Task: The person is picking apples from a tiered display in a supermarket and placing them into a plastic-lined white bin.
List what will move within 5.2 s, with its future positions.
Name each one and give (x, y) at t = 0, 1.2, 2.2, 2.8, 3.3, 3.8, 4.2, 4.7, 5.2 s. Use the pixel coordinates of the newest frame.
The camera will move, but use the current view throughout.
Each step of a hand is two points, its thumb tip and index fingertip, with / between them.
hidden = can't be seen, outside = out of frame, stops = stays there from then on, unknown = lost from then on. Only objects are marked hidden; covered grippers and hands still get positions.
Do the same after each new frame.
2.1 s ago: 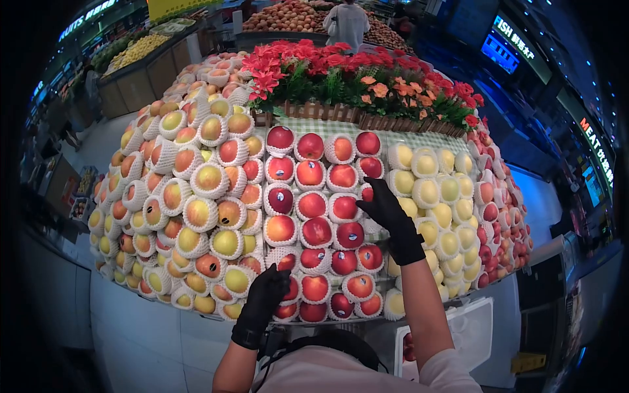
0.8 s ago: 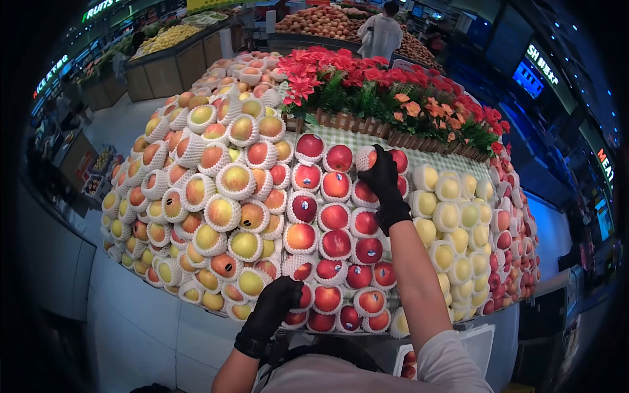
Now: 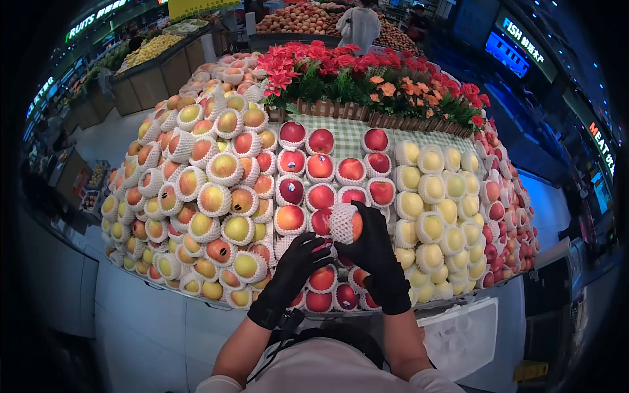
orange-red apple: (348, 224) (337, 244) (312, 252) (304, 247) (298, 244) (295, 248) (299, 247) (297, 244) (272, 244)
white foam net sleeve: (341, 223) (336, 245) (313, 252) (303, 246) (309, 233) (313, 236) (320, 244) (319, 247) (321, 253)
left hand: (310, 247)/(318, 234) (322, 247)/(329, 233) (287, 244)/(301, 229) (285, 266)/(281, 229) (286, 260)/(283, 235) (293, 266)/(285, 231) (291, 264)/(287, 236) (277, 247)/(277, 232) (277, 259)/(275, 234)
right hand: (338, 246)/(357, 204) (355, 241)/(352, 235) (336, 261)/(338, 241) (327, 238)/(316, 228) (310, 248)/(323, 229) (314, 248)/(324, 239) (321, 247)/(325, 238) (318, 249)/(322, 235) (327, 252)/(321, 247)

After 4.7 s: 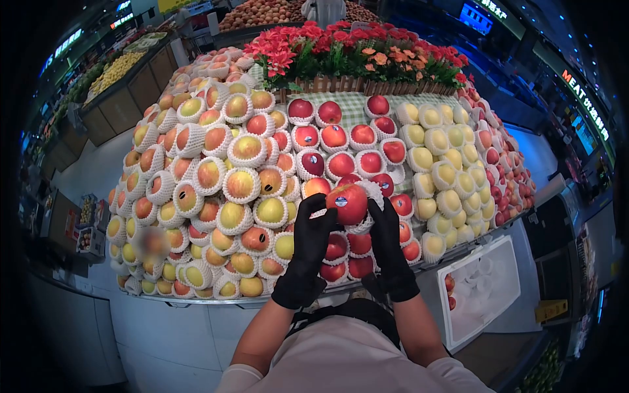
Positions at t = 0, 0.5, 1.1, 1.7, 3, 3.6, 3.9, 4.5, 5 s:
orange-red apple: (347, 204) (327, 208) (334, 209) (381, 215) (439, 249) (469, 272) (473, 281) (467, 280) (479, 279)
white foam net sleeve: (367, 203) (369, 209) (377, 216) (404, 222) (467, 262) (479, 284) (493, 291) (498, 296) hidden
left hand: (333, 210)/(325, 197) (341, 219)/(325, 198) (360, 225)/(342, 198) (394, 241)/(378, 192) (435, 244)/(437, 245) (476, 273)/(463, 270) (480, 282)/(466, 275) (477, 280)/(460, 273) (486, 287)/(473, 269)
right hand: (371, 203)/(367, 191) (380, 203)/(370, 202) (392, 213)/(384, 207) (417, 224)/(415, 217) (480, 265)/(474, 265) (488, 291)/(484, 293) (497, 299)/(492, 301) (511, 297)/(509, 297) (513, 288)/(509, 285)

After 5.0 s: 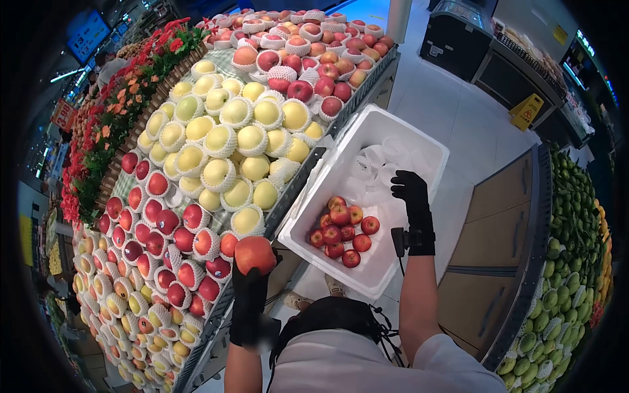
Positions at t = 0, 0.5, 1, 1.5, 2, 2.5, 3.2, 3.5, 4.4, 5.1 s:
orange-red apple: (255, 255) (250, 259) (238, 270) (264, 252) (345, 211) (356, 214) (357, 225) (356, 224) (356, 226) hidden
left hand: (254, 269)/(252, 242) (277, 273)/(240, 242) (269, 284)/(229, 257) (251, 291)/(225, 271) (261, 279)/(246, 263) (265, 271)/(252, 255) (257, 271)/(244, 257) (255, 272)/(242, 258) (252, 276)/(239, 263) (228, 293)/(218, 284)
right hand: (403, 175)/(398, 172) (303, 230)/(295, 224) (248, 293)/(242, 248) (272, 271)/(266, 233) (338, 224)/(347, 202) (350, 222)/(361, 210) (347, 228)/(356, 223) (347, 229)/(354, 224) (364, 213)/(365, 209) (326, 213)/(324, 215)

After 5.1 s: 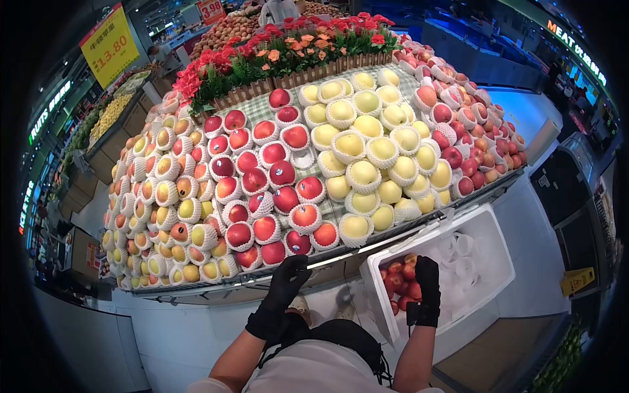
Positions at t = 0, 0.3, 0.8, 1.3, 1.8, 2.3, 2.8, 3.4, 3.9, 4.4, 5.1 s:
deep red apple: (234, 120) (234, 120) (234, 120) (234, 120) (234, 120) (234, 120) (234, 120) (234, 120) (232, 121) (232, 108) (224, 163)
white foam net sleeve: (234, 124) (234, 124) (234, 124) (234, 124) (234, 124) (234, 124) (234, 124) (234, 124) (230, 124) (229, 110) (219, 165)
left hand: (310, 274)/(305, 260) (285, 266)/(281, 252) (249, 251)/(246, 240) (227, 243)/(226, 232) (221, 241)/(221, 230) (222, 233)/(218, 222) (220, 226)/(215, 215) (215, 223)/(211, 215) (213, 223)/(210, 215) (218, 222)/(214, 212) (210, 195)/(214, 186)
right hand: (417, 265)/(415, 266) (399, 253)/(400, 262) (354, 238)/(351, 238) (310, 233)/(313, 233) (290, 219)/(291, 214) (275, 172)/(274, 165) (248, 141)/(249, 122) (224, 133)/(226, 107) (226, 133)/(229, 111) (227, 120)/(229, 96) (217, 182)/(224, 141)

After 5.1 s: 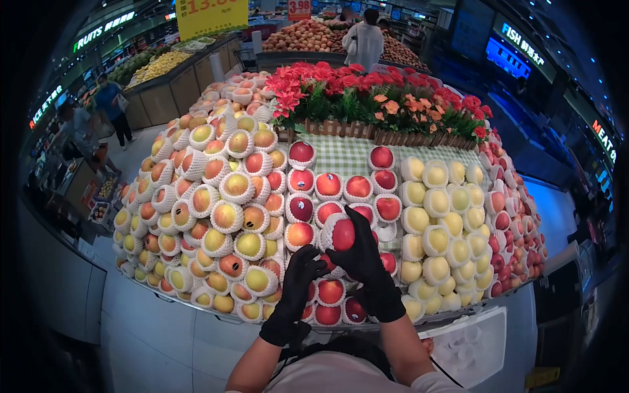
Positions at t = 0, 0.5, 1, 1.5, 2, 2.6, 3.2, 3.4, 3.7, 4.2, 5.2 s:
deep red apple: (341, 234) (341, 251) (337, 258) (343, 265) (344, 271) (339, 275) (341, 264) (333, 263) (335, 262) (328, 263) (323, 261)
white foam net sleeve: (332, 233) (335, 244) (333, 242) (337, 247) (344, 252) (340, 262) (351, 259) (346, 260) (355, 257) (363, 264) (361, 266)
left hand: (312, 263)/(311, 248) (325, 260)/(324, 243) (329, 275)/(328, 255) (332, 272)/(328, 247) (325, 265)/(329, 242) (323, 277)/(330, 259) (321, 264)/(322, 253) (333, 274)/(332, 260) (330, 271)/(333, 256) (347, 282)/(335, 257) (335, 281)/(341, 269)
right hand: (326, 253)/(348, 209) (332, 274)/(356, 228) (339, 279)/(355, 236) (341, 284)/(358, 236) (338, 294)/(360, 239) (335, 299)/(353, 244) (329, 285)/(356, 246) (331, 284)/(355, 247) (346, 273)/(368, 243) (365, 269)/(380, 246) (367, 267)/(373, 252)

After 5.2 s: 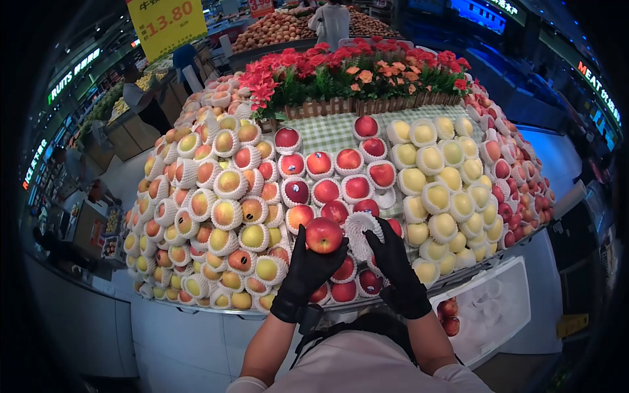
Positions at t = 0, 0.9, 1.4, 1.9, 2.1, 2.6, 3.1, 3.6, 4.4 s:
deep red apple: (323, 236) (346, 250) (344, 249) (312, 240) (311, 244) (313, 261) (320, 275) (350, 268) (405, 277)
white foam net sleeve: (362, 234) (367, 238) (369, 243) (363, 252) (364, 259) (371, 271) (391, 273) (435, 285) (481, 299)
left hand: (339, 254)/(342, 240) (357, 270)/(340, 228) (359, 272)/(337, 227) (335, 259)/(323, 239) (329, 261)/(320, 238) (326, 280)/(327, 265) (327, 285)/(329, 272) (358, 283)/(365, 272) (404, 286)/(415, 282)
right hand: (367, 233)/(371, 218) (374, 236)/(377, 226) (375, 239)/(377, 229) (372, 245)/(378, 238) (374, 251)/(379, 245) (382, 271)/(391, 263) (400, 279)/(404, 274) (443, 290)/(449, 288) (478, 315)/(479, 308)

